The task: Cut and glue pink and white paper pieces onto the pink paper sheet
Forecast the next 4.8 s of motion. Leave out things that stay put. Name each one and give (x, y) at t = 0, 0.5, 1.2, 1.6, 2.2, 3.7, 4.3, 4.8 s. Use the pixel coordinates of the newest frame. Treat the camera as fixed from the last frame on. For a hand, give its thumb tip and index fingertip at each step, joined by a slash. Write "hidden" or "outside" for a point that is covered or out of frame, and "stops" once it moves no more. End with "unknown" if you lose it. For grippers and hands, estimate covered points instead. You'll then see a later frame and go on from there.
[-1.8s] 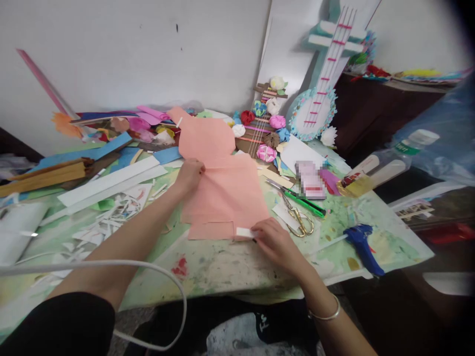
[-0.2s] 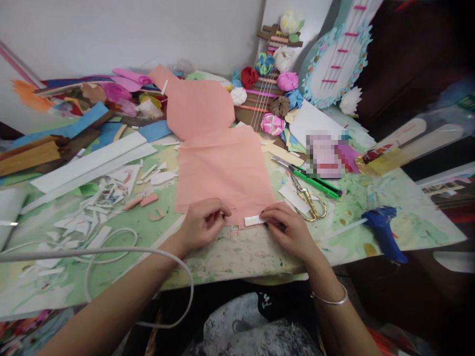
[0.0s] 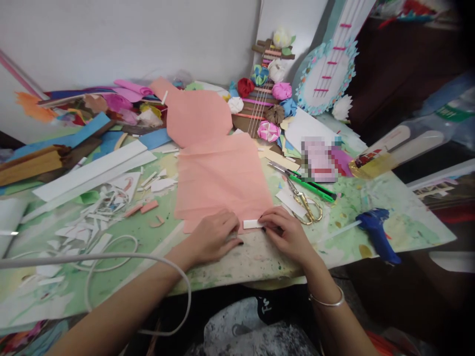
left hand: (240, 239)/(235, 235) (219, 249)/(224, 252) (230, 227)/(244, 215) (238, 238)/(249, 221) (239, 234)/(247, 227) (242, 235)/(245, 226) (239, 224)/(243, 223) (239, 225)/(244, 226)
right hand: (270, 226)/(259, 225) (256, 230)/(253, 227) (247, 234)/(248, 233) (247, 234)/(249, 232) (271, 222)/(263, 222) (262, 225)/(256, 225) (263, 223)/(253, 221) (274, 230)/(259, 218)

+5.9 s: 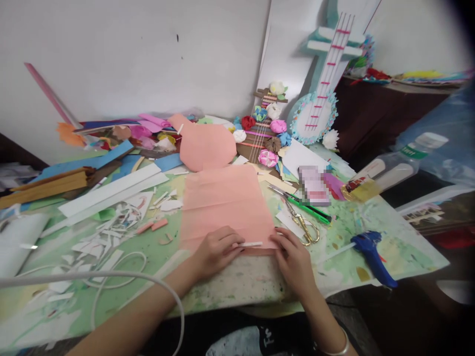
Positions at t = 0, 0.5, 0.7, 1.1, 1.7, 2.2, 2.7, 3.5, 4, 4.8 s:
large pink paper sheet: (226, 208) (243, 207) (244, 209) (239, 207) stops
small white rectangular piece: (250, 244) (221, 232) (226, 240) (221, 242) (216, 239) (216, 236) (216, 238) (217, 239) (217, 239) (212, 230)
left hand: (240, 246)/(245, 244) (211, 236)/(216, 236) (213, 243)/(220, 242) (212, 237)/(219, 237) (205, 232)/(214, 232) (211, 249)/(216, 230) (218, 245)/(220, 232) (217, 246)/(219, 232) (218, 246)/(221, 230) (242, 242)/(238, 243)
right hand: (280, 245)/(270, 238) (297, 229)/(287, 220) (297, 234)/(285, 222) (230, 252)/(221, 242) (222, 252)/(218, 245) (226, 248)/(217, 243) (226, 245)/(216, 238) (313, 225)/(311, 223) (302, 229)/(304, 224) (305, 229)/(303, 223)

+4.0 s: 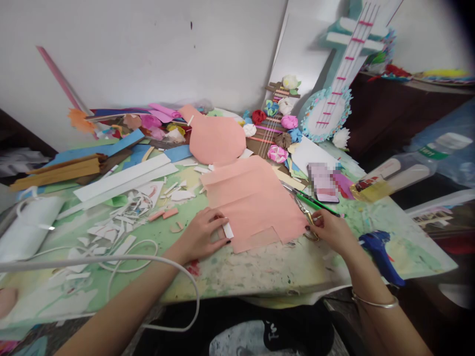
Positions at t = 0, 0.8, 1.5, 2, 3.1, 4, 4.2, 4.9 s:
small white rectangular piece: (228, 230) (223, 222) stops
gold-handled scissors: (308, 218) (308, 216) (327, 224) hidden (314, 242) (275, 247) stops
left hand: (228, 237)/(231, 222) (252, 235)/(247, 236) (248, 237)/(247, 241) (249, 233)/(247, 239) (250, 232)/(248, 236) (255, 232)/(254, 232) stops
right hand: (310, 225)/(312, 221) (313, 226)/(311, 220) (335, 237)/(329, 218) unknown

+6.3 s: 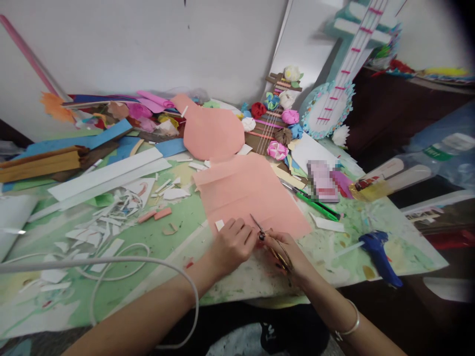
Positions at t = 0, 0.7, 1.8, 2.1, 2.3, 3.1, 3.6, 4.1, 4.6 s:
gold-handled scissors: (272, 246) (271, 244) (269, 241) (272, 244) (282, 243) (266, 211) (255, 209) (255, 209) (286, 216)
left hand: (258, 234)/(254, 235) (257, 235)/(253, 236) (254, 236)/(253, 237) (249, 241)/(248, 231) (236, 239)/(238, 239) (228, 201)/(222, 207) (223, 199)/(221, 203) (222, 199)/(221, 203) (228, 219)/(231, 222)
right hand: (261, 233)/(263, 247) (261, 232)/(266, 248) (259, 231)/(269, 249) (260, 239)/(265, 252) (274, 249)/(270, 250) (276, 220)/(269, 213) (265, 213)/(256, 210) (263, 214)/(253, 210) (290, 221)/(283, 217)

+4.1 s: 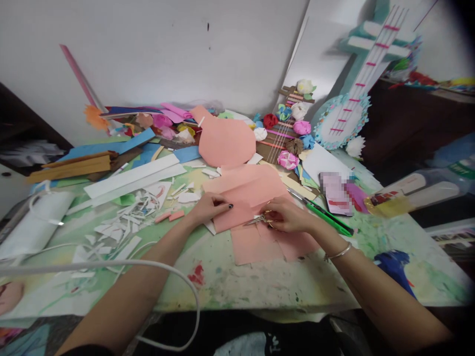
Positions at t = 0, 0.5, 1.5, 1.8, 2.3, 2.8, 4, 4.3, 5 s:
large pink paper sheet: (258, 210) (256, 209) (255, 211) (255, 211) (253, 210) (251, 212) (251, 218) stops
gold-handled scissors: (263, 218) (295, 226) (276, 242) (273, 240) (271, 242) (278, 232) (266, 222) stops
left hand: (232, 205)/(231, 209) (237, 225)/(240, 229) (253, 251)/(256, 247) (253, 253)/(257, 248) (254, 253)/(257, 247) (251, 258)/(255, 253) (260, 276)/(263, 269) (259, 276)/(263, 269) (264, 278)/(269, 272)
right hand: (271, 223)/(262, 218) (299, 233)/(292, 228) (267, 234)/(274, 243) (263, 231)/(271, 240) (260, 232)/(268, 243) (273, 228)/(280, 245) (269, 231)/(265, 226) stops

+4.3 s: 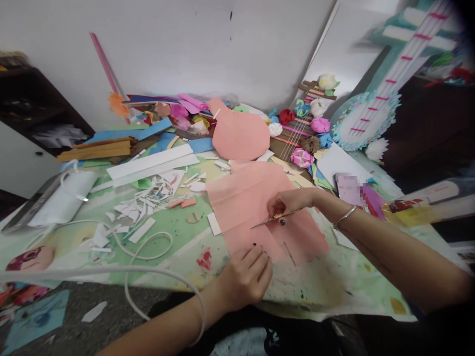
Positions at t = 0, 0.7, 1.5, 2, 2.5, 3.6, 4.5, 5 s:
gold-handled scissors: (275, 218) (275, 220) (269, 220) (266, 223) (261, 226) (257, 230) (251, 235) (249, 238)
left hand: (267, 269)/(271, 262) (272, 271)/(277, 266) (266, 273)/(272, 266) (267, 271)/(273, 266) (268, 275)/(272, 268) (269, 280)/(272, 273) (270, 285)/(274, 277) (271, 292)/(275, 283)
right hand: (280, 227)/(275, 221) (279, 228)/(274, 223) (275, 231)/(271, 224) (270, 232)/(269, 227) (269, 241)/(265, 230) (261, 245)/(259, 234) (256, 252)/(251, 239) (252, 251)/(252, 241)

